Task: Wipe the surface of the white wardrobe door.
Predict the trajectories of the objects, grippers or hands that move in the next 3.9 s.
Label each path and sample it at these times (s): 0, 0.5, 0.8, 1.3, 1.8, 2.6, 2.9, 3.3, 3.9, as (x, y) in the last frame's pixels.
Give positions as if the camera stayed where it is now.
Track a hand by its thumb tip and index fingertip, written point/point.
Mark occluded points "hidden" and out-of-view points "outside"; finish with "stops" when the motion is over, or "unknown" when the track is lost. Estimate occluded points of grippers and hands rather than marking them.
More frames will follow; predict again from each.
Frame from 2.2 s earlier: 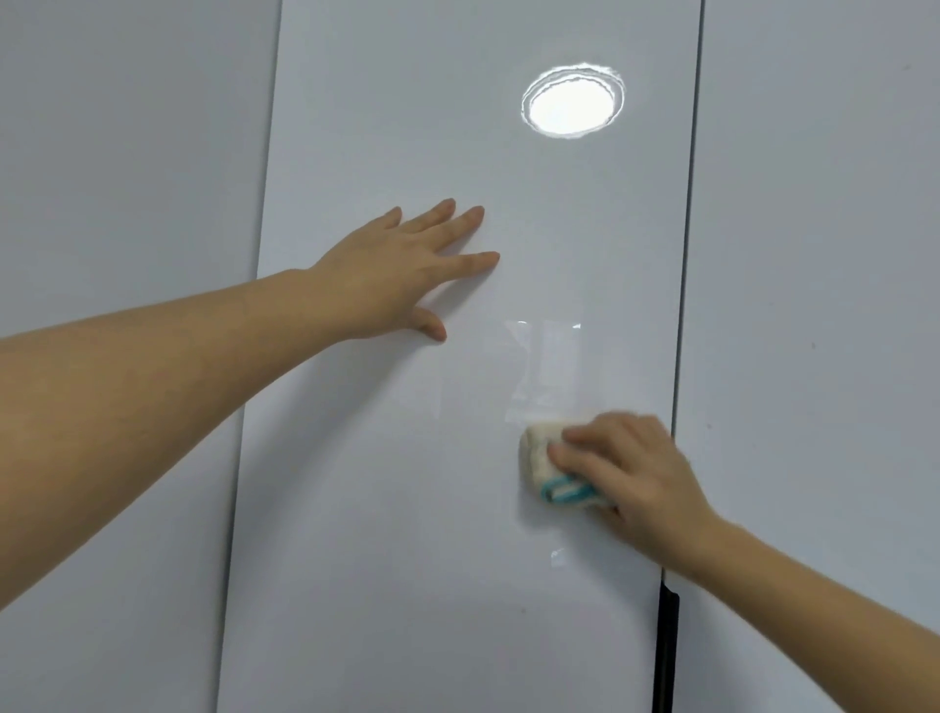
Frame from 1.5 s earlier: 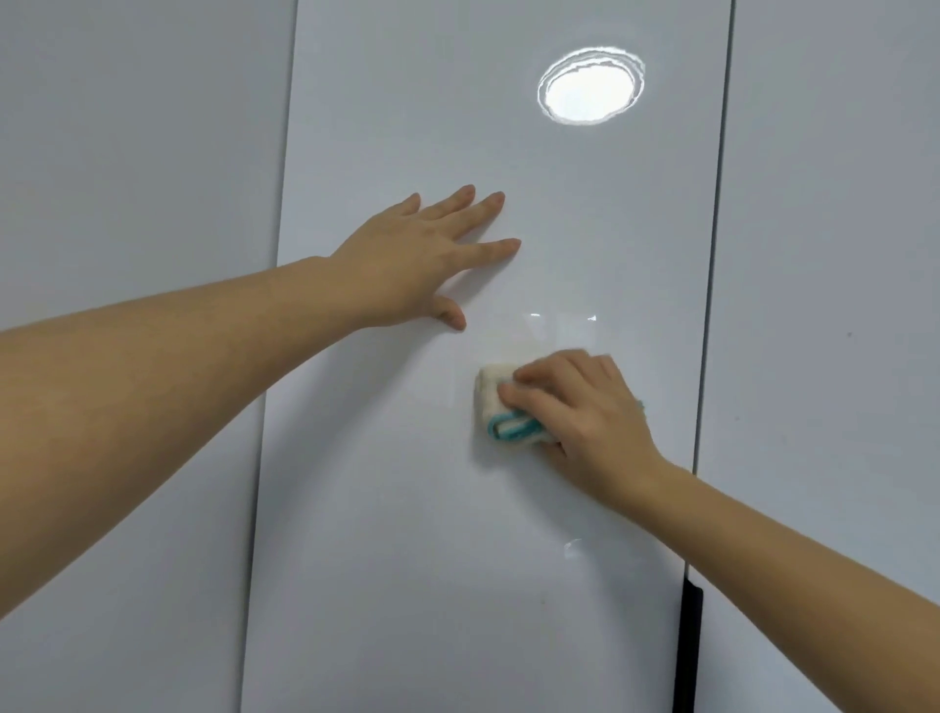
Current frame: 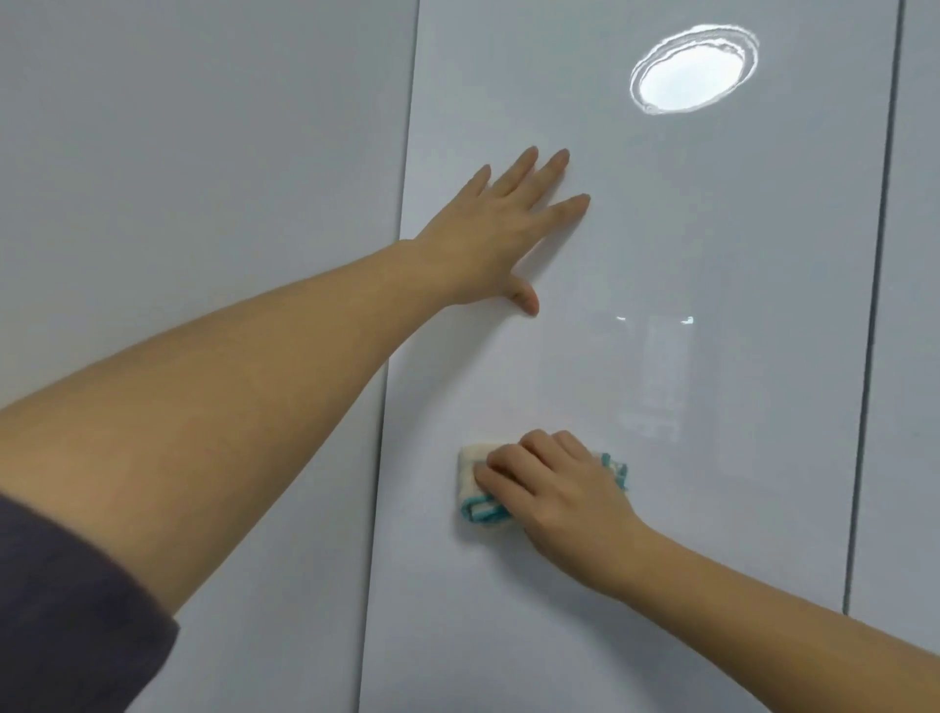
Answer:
cream cleaning cloth with teal trim: (526, 482) (487, 385) (448, 472) (432, 376) (421, 352) (429, 548) (464, 458) (460, 599) (418, 574)
left hand: (534, 306)/(579, 189) (501, 289)/(575, 194) (497, 287)/(571, 196) (499, 294)/(541, 174) (479, 286)/(538, 175) (478, 286)/(527, 179) (485, 293)/(487, 191) (472, 406)/(473, 305) (425, 378)/(464, 317)
right hand: (520, 469)/(496, 471) (504, 383)/(478, 372) (447, 455)/(432, 456) (450, 359)/(420, 358) (445, 344)/(414, 331) (430, 532)/(413, 541) (487, 437)/(453, 442) (452, 592)/(435, 593) (408, 574)/(394, 569)

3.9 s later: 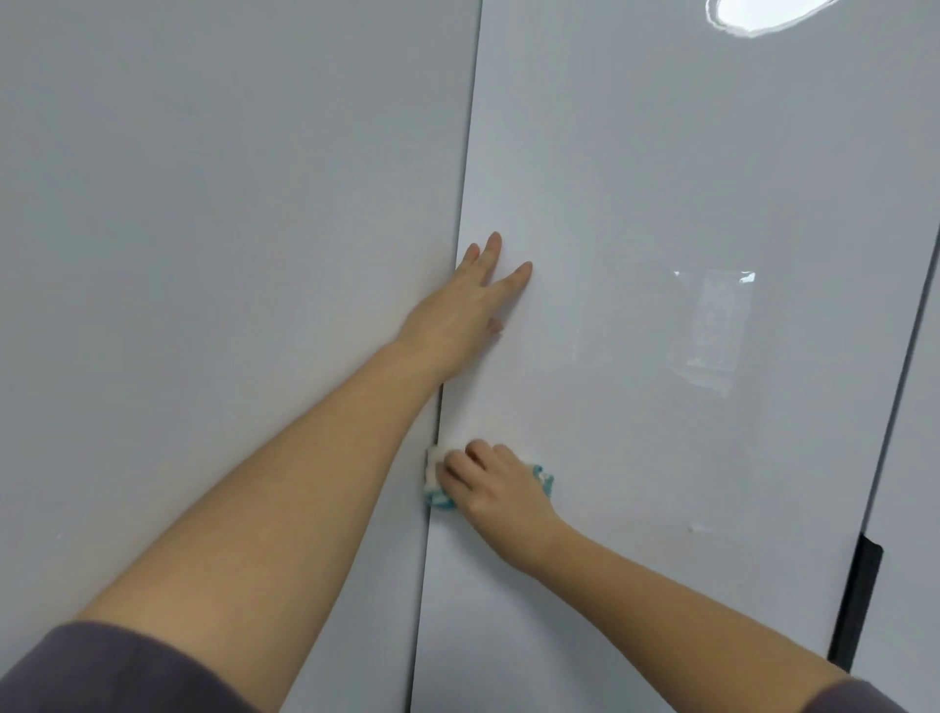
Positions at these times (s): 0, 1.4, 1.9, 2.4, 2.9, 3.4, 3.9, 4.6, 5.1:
cream cleaning cloth with teal trim: (476, 478) (620, 516) (712, 413) (732, 485) (736, 557) (768, 399) (709, 587) (659, 603) (671, 478)
left hand: (486, 311)/(523, 255) (559, 402)/(545, 304) (578, 422)/(569, 329) (592, 419)/(571, 324) (593, 418)/(571, 325) (588, 419)/(569, 329) (585, 420)/(565, 337) (572, 438)/(555, 361) (558, 436)/(557, 388)
right hand: (468, 477)/(456, 473) (626, 503)/(602, 496) (752, 420)/(710, 387) (759, 485)/(728, 461) (777, 568)/(727, 539) (795, 413)/(759, 378) (732, 596)/(698, 560) (664, 580)/(637, 576) (667, 477)/(655, 440)

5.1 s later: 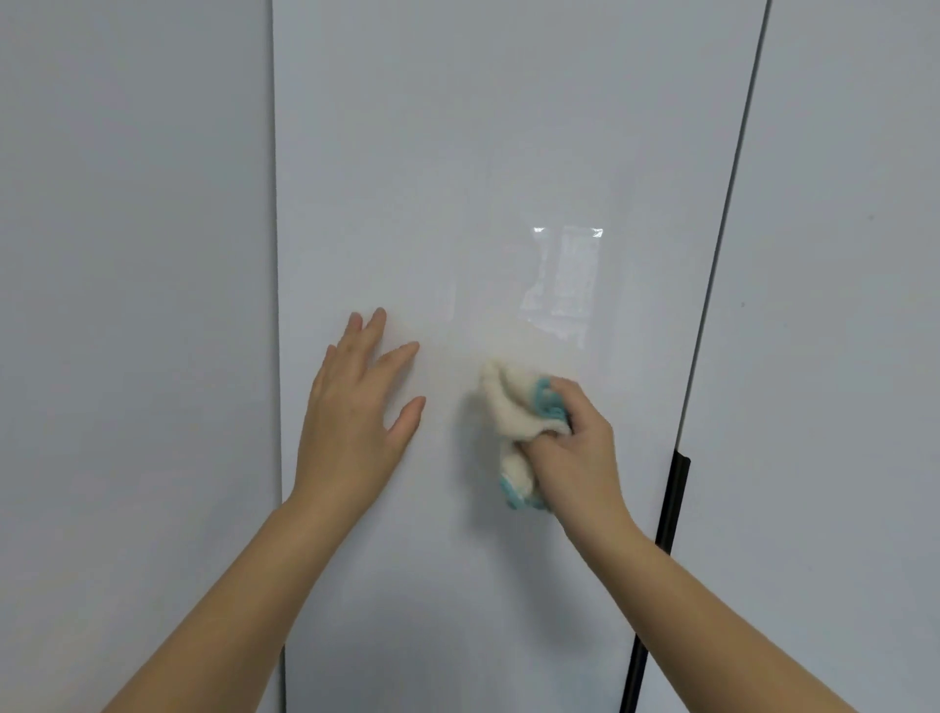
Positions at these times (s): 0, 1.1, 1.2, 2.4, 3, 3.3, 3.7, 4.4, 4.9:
cream cleaning cloth with teal trim: (524, 426) (512, 472) (465, 462) (484, 416) (434, 506) (376, 406) (330, 517) (335, 386) (328, 556)
left hand: (416, 397)/(411, 346) (495, 487)/(472, 454) (455, 456)/(429, 431) (481, 404)/(492, 407) (450, 489)/(450, 509) (363, 406)/(380, 402) (315, 550)/(347, 533) (335, 403)/(345, 382) (327, 578)/(338, 550)
right hand: (521, 425)/(508, 390) (557, 481)/(575, 449) (573, 477)/(611, 437) (688, 469)/(680, 451) stops

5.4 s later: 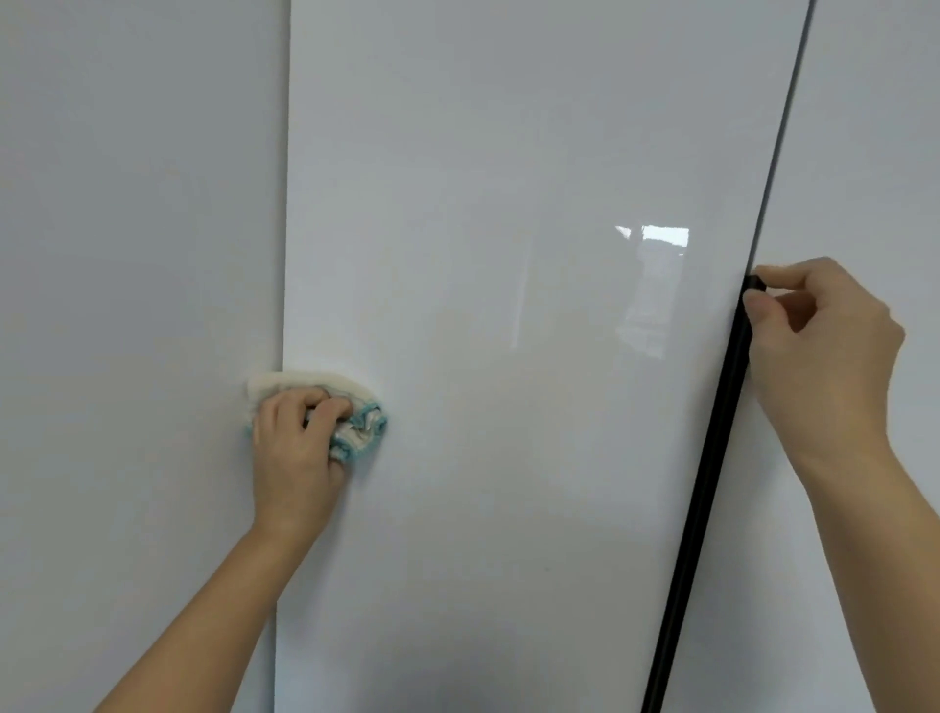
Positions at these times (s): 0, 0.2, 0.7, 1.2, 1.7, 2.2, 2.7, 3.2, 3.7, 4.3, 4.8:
cream cleaning cloth with teal trim: (323, 412) (323, 415) (330, 413) (370, 462) (424, 387) (410, 429) (381, 441) (393, 387) (435, 411) (503, 462) (526, 309)
left hand: (316, 442)/(335, 405) (319, 451)/(336, 406) (314, 432)/(339, 396) (356, 476)/(377, 463) (402, 398)/(431, 375) (372, 451)/(397, 426) (356, 457)/(359, 426) (360, 400)/(365, 378) (393, 420)/(399, 403) (452, 463)/(459, 466) (457, 310)/(471, 309)
right hand: (758, 295)/(747, 280) (762, 298)/(748, 277) (768, 319)/(757, 275) (776, 349)/(760, 304) (771, 347)/(762, 271) (581, 466)/(609, 399) (415, 490)/(417, 454) (438, 417)/(433, 393) (475, 428)/(465, 413) (547, 481)/(540, 469) (583, 304)/(562, 293)

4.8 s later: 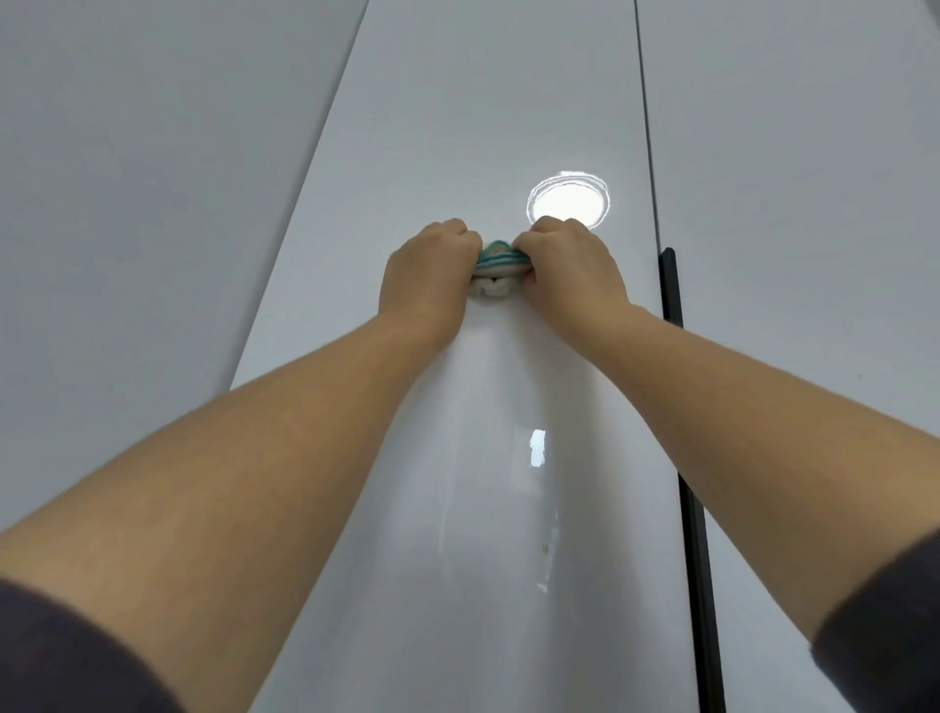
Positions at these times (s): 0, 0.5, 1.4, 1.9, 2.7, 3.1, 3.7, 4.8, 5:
cream cleaning cloth with teal trim: (501, 268) (565, 502) (590, 270) (590, 523) (562, 594) (552, 585) (481, 641) (388, 402) (327, 584)
left hand: (443, 265)/(455, 265) (492, 504)/(508, 520) (529, 274)/(544, 268) (521, 530)/(547, 522) (370, 602)/(391, 541) (161, 496)/(179, 410) (164, 526)/(193, 430) (169, 511)/(188, 428) (170, 507)/(192, 425)
right hand: (547, 260)/(528, 264) (622, 519)/(598, 508) (635, 281)/(610, 263) (654, 553)/(622, 522) (613, 638)/(566, 585) (600, 599)/(560, 560) (531, 658)/(480, 602) (418, 412)/(402, 381) (358, 601)/(326, 557)

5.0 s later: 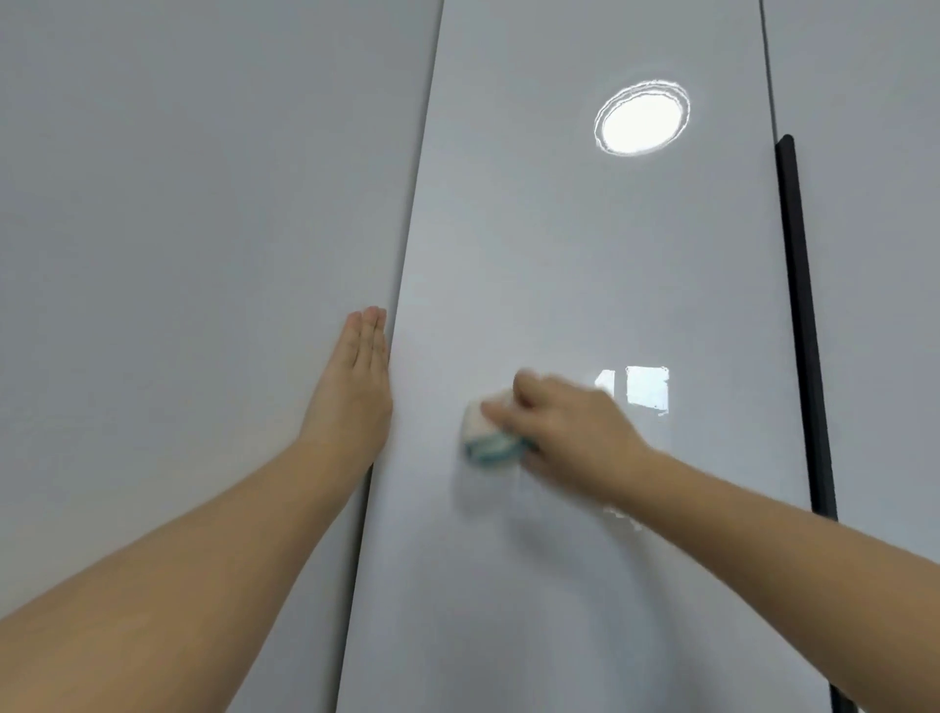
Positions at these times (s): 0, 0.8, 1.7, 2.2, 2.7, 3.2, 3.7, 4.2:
cream cleaning cloth with teal trim: (502, 431) (445, 450) (409, 396) (418, 540) (406, 442) (414, 460) (433, 469) (407, 687)
left hand: (384, 379)/(392, 319) (379, 371)/(387, 306) (380, 379)/(388, 307) (378, 593)/(386, 516) (328, 624)/(331, 545) (337, 628)/(328, 555) (397, 514)/(407, 451) outside/(386, 684)
right hand: (528, 441)/(498, 413) (482, 460)/(450, 438) (443, 417)/(416, 388) (463, 545)/(427, 517) (443, 454)/(416, 431) (446, 464)/(425, 452) (471, 488)/(454, 462) (455, 682)/(435, 687)

